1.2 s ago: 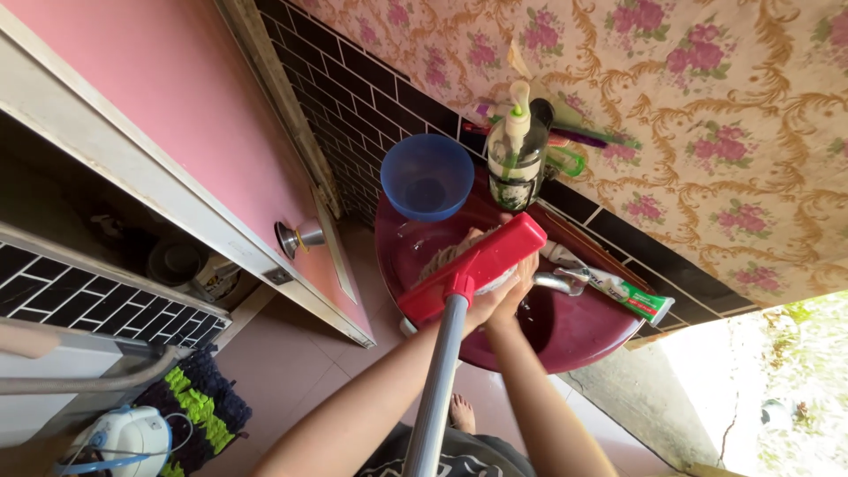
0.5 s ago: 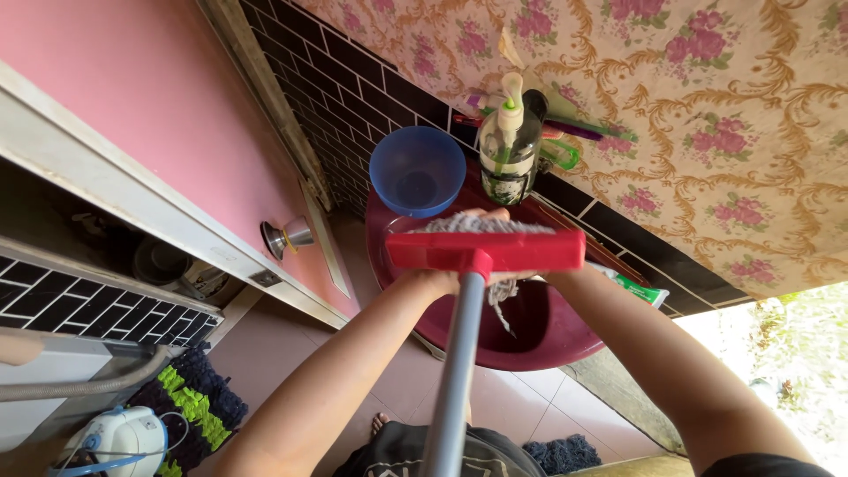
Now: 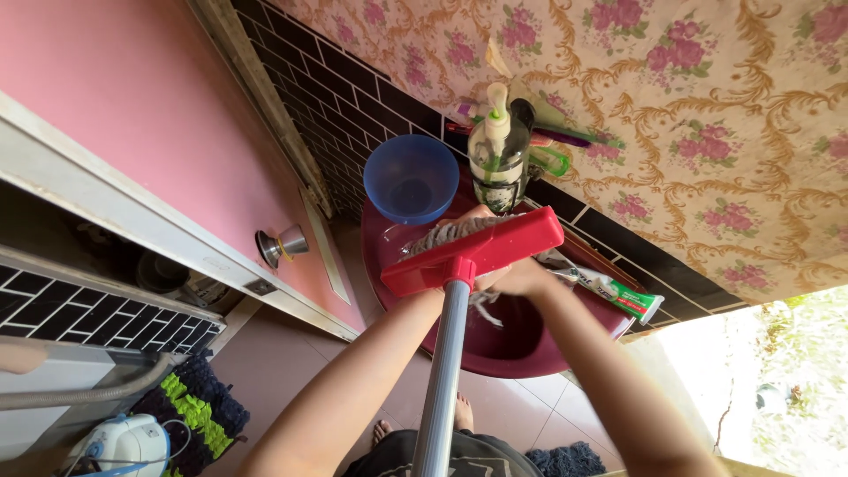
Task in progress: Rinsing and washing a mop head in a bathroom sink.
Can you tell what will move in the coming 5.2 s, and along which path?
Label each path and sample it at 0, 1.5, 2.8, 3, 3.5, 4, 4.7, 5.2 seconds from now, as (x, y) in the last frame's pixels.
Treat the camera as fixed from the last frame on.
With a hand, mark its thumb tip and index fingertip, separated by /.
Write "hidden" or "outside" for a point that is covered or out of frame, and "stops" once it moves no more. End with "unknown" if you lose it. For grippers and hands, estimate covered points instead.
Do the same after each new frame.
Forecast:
string mop with red head and gray handle: (469, 254) (463, 259) (488, 299) (515, 323) (547, 338) (576, 374) (567, 370) (569, 367)
left hand: (503, 277)/(493, 255) (499, 282)/(502, 223) (515, 284)/(521, 269) (518, 287)/(525, 274) (549, 284)/(566, 273) (580, 314)/(607, 317) (570, 311)/(586, 312) (569, 308)/(597, 311)
right hand: (475, 283)/(471, 259) (469, 274)/(457, 249) (474, 235)/(476, 244) (477, 218)/(484, 233) (458, 222)/(478, 232) (468, 252)/(494, 270) (466, 246)/(488, 255) (465, 246)/(490, 255)

